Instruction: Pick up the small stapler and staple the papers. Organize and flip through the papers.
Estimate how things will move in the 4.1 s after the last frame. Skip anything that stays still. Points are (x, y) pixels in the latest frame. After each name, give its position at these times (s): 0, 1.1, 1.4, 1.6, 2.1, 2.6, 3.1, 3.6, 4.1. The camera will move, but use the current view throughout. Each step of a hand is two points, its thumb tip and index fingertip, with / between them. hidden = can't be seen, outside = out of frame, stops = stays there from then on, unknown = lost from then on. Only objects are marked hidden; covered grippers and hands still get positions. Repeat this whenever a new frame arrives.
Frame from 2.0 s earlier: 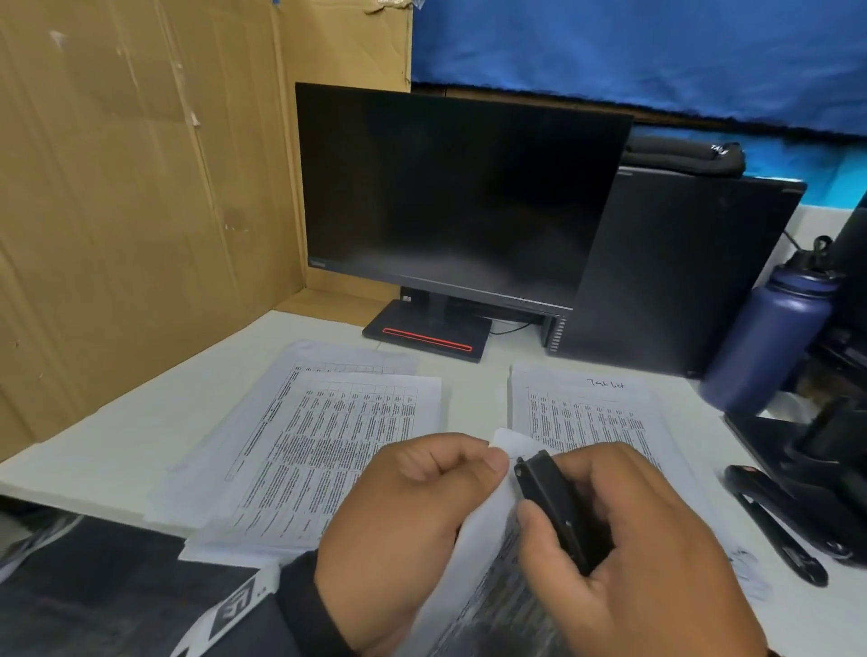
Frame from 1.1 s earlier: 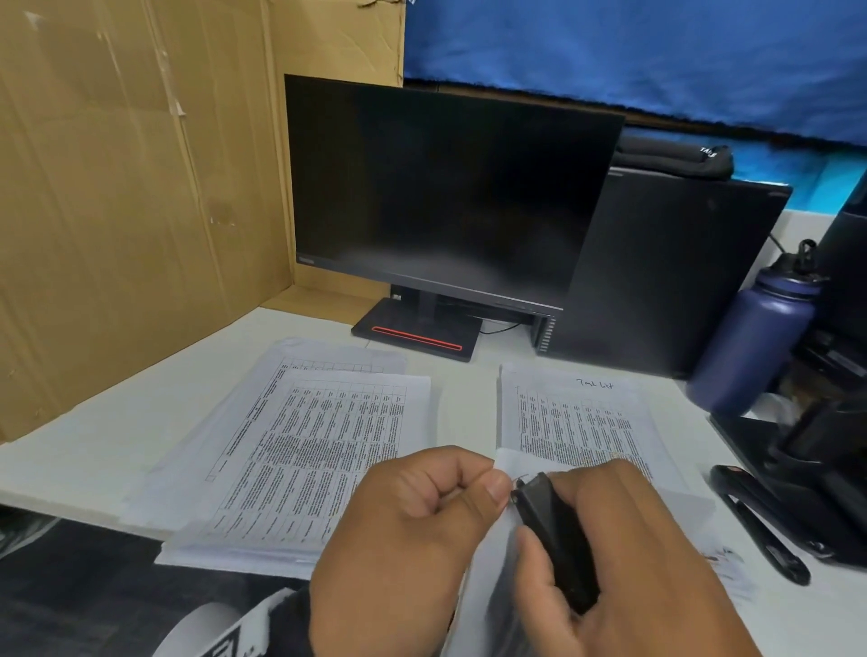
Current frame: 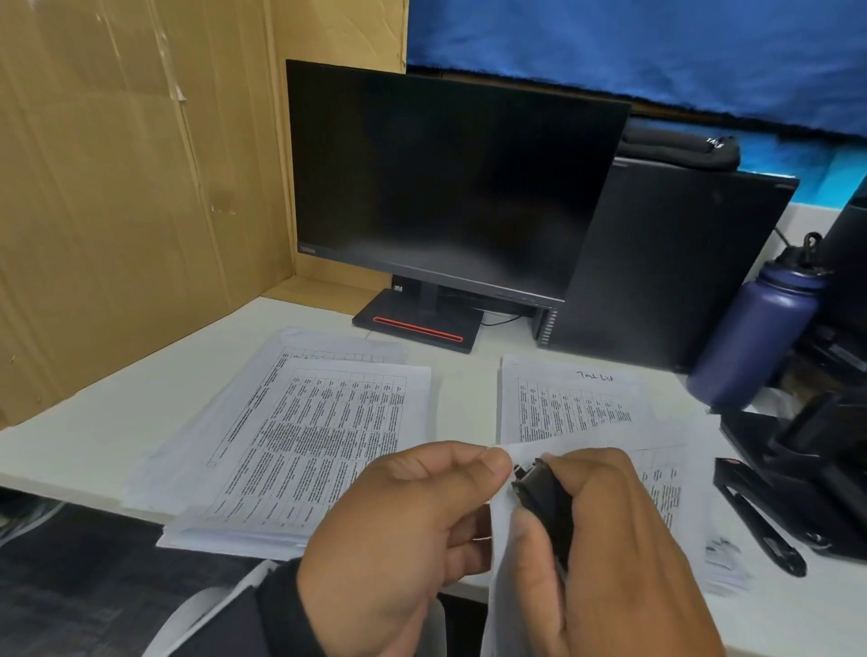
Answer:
small black stapler: (546, 504) (553, 490) (527, 514) (526, 487) (665, 478) (635, 492) stops
set of printed sheets: (596, 542) (506, 617) (486, 627) (493, 622) (483, 595) (482, 591) (468, 620) (460, 604) (444, 619)
left hand: (523, 474)/(536, 487) (508, 488)/(520, 485) (487, 486)/(514, 479) (499, 480)/(500, 492) (448, 454)/(466, 473) (444, 453)/(460, 475) (475, 450)/(483, 476) (472, 448)/(485, 462) (458, 442)/(432, 487)
right hand: (521, 518)/(527, 482) (538, 485)/(539, 485) (546, 459)/(524, 503) (517, 482)/(515, 499) (651, 450)/(644, 465) (607, 410)/(611, 412) (485, 468)/(490, 473) (504, 455)/(509, 464) (478, 453)/(490, 467)

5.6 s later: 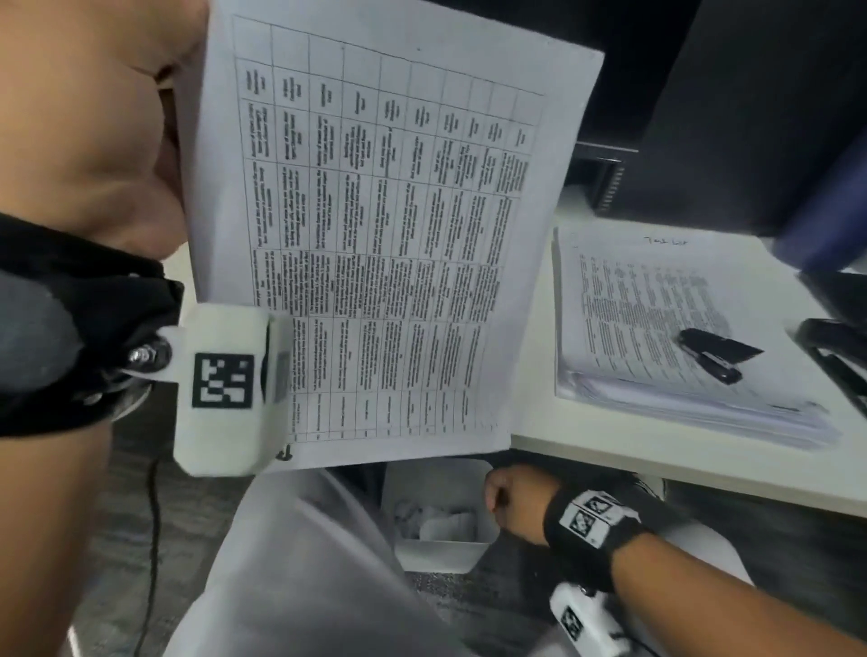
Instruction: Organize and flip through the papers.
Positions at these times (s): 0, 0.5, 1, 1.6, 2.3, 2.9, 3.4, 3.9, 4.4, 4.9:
set of printed sheets: hidden hidden (534, 349) (757, 208) (759, 121) (710, 138) (704, 105) (670, 199) (644, 257) (638, 248)

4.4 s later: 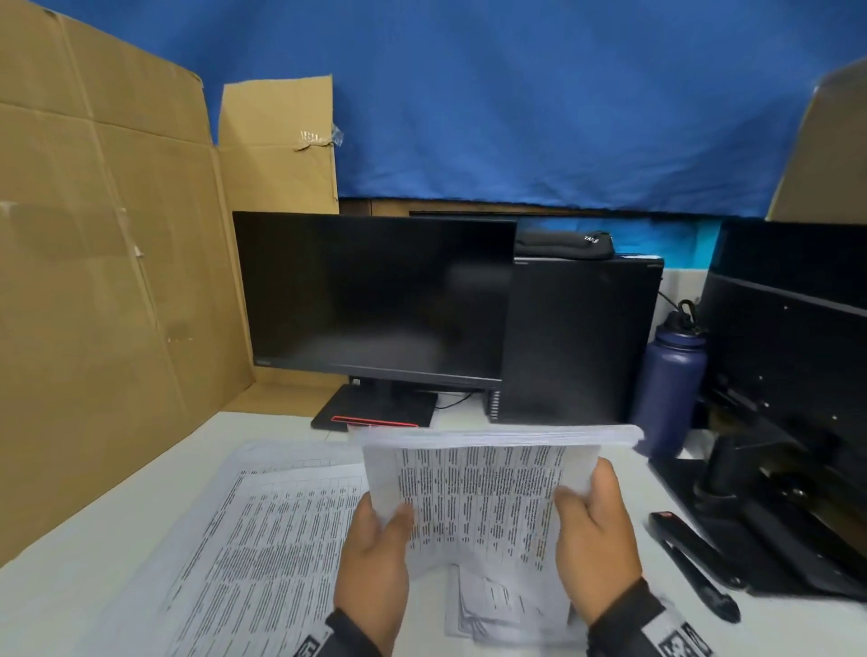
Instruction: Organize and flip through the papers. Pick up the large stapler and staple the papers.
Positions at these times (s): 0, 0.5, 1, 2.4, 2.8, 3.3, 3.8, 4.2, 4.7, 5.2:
large black stapler with orange tab: (695, 562) (695, 562) (695, 562) (695, 562) (694, 563) (693, 564) (700, 485) (651, 495) (625, 513) (635, 523)
set of printed sheets: (485, 494) (486, 482) (459, 432) (474, 466) (469, 464) (425, 564) (492, 611) outside outside outside
left hand: (411, 503)/(413, 483) (418, 531)/(413, 505) (357, 388)/(360, 408) (411, 482)/(418, 477) (385, 453)/(403, 466) (339, 540)/(355, 558) (391, 554)/(402, 543) outside/(471, 652) (469, 623)/(475, 638) (485, 638)/(495, 606)
right hand: (562, 491)/(552, 476) (547, 498)/(548, 495) (532, 447)/(573, 456) (535, 481)/(527, 467) (530, 453)/(518, 425) (665, 525)/(701, 532) (694, 489)/(693, 488) (657, 427)/(636, 442) (654, 448)/(611, 467) (661, 493)/(606, 507)

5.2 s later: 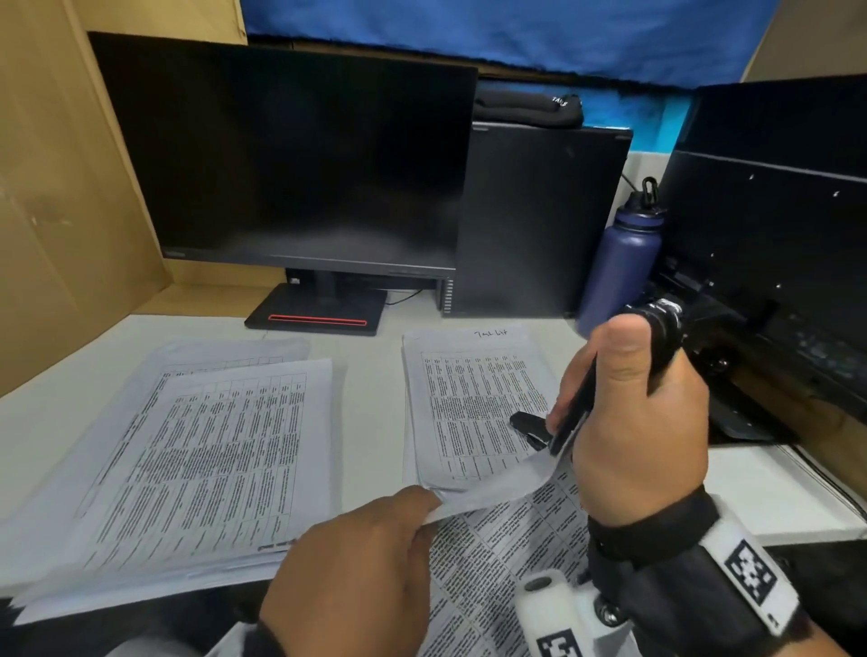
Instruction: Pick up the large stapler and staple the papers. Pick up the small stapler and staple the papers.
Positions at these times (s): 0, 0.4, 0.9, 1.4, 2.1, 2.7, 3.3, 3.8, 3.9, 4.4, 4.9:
small black stapler: (531, 429) (531, 429) (589, 428) (623, 427) (604, 422) (604, 422) (604, 422) (604, 422) (604, 422) hidden hidden
large black stapler with orange tab: (620, 366) (649, 346) (557, 396) (640, 395) (646, 420) (634, 435) (627, 438) stops
set of printed sheets: (501, 562) (446, 447) (460, 366) (528, 402) (472, 417) stops
set of printed sheets: (217, 463) (217, 463) (217, 463) (217, 463) (217, 463) (223, 462) (199, 466) (252, 469) (248, 472) (396, 395) (371, 515)
left hand: (445, 502)/(454, 473) (337, 429)/(358, 431) (375, 376)/(369, 372) (430, 411)/(432, 409) (486, 526)/(476, 436) (148, 463)/(109, 475) (114, 466)/(107, 458) (154, 497)/(152, 504) (149, 494)/(179, 483) (263, 457)/(285, 418) (275, 408)/(311, 411)
right hand: (667, 319)/(577, 365) (600, 335)/(613, 338) (553, 419)/(560, 414) (615, 428)/(637, 416) (618, 392)/(640, 386) (596, 393)/(637, 402) (428, 449)/(427, 425) (336, 473)/(367, 453) (338, 485)/(359, 461) (494, 356)/(503, 335) (520, 385)/(524, 415)

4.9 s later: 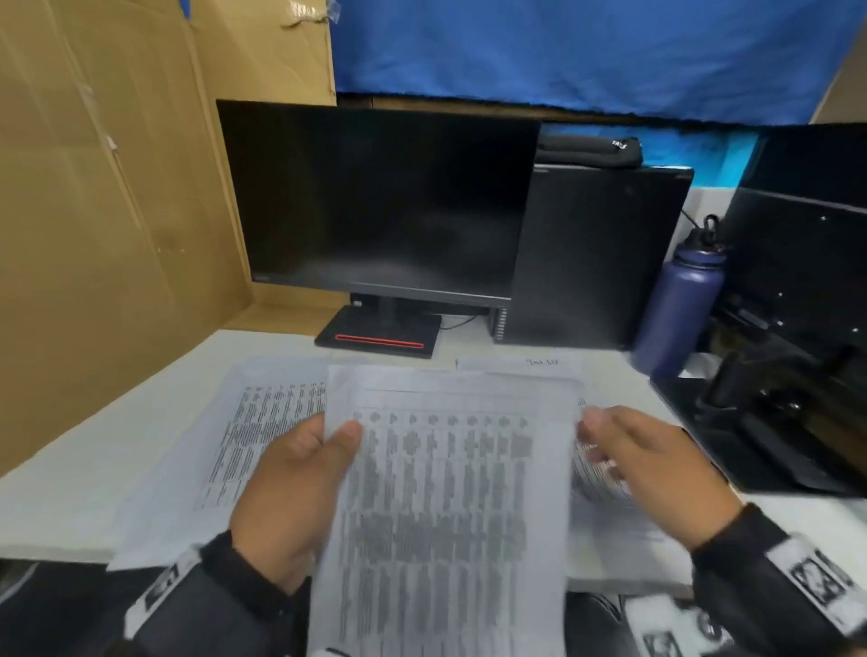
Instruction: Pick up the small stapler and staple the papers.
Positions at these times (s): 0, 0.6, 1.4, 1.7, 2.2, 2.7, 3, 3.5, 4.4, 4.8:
small black stapler: hidden (642, 450) (499, 497) (495, 507) (488, 530) (494, 527) (494, 527) (490, 525) (493, 509) (477, 508)
set of printed sheets: (444, 522) (421, 518) (453, 624) (440, 622) (435, 649) (421, 649) outside outside outside (442, 654)
left hand: (358, 420)/(389, 425) (355, 433)/(385, 430) (462, 478)/(470, 492) (448, 481)/(465, 483) (450, 471)/(461, 504) (442, 479)/(458, 507) (439, 474)/(456, 486) (445, 480)/(460, 505) (452, 471)/(457, 494) (436, 467)/(450, 492)
right hand: (580, 414)/(581, 444) (641, 447)/(651, 439) (466, 529)/(484, 485) (462, 536)/(481, 507) (460, 553)/(477, 537) (462, 546)/(474, 528) (462, 544)/(469, 517) (456, 544)/(471, 522) (450, 531)/(477, 511) (456, 488)/(459, 489)

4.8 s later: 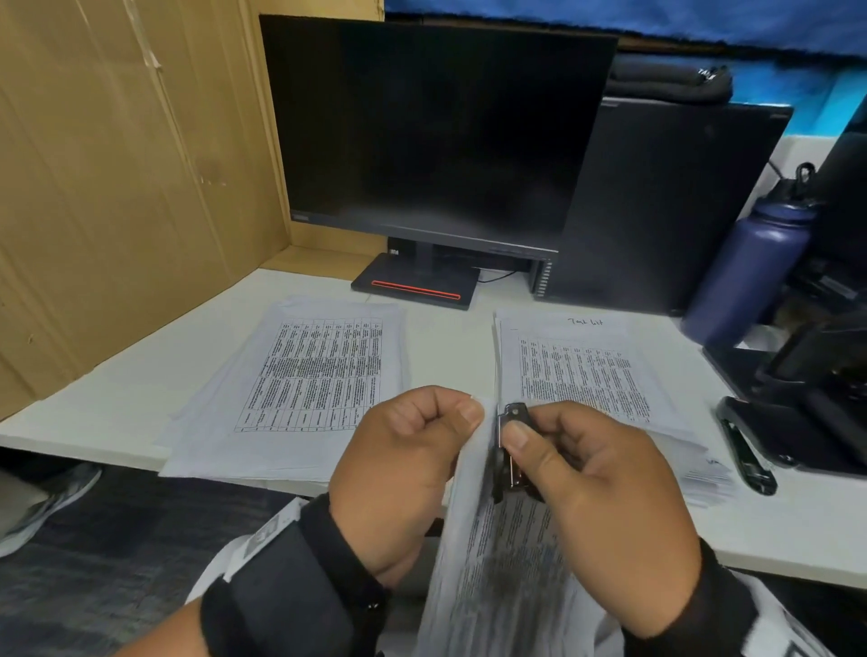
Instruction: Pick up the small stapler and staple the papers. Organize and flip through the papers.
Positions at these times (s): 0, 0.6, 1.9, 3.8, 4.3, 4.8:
small black stapler: (515, 452) (534, 455) hidden (643, 431) (643, 431) hidden
set of printed sheets: (508, 569) (508, 540) (477, 534) hidden hidden (369, 360)
right hand: (502, 424)/(504, 428) (525, 424)/(517, 437) (500, 409)/(504, 412) (428, 571)/(421, 577) unknown

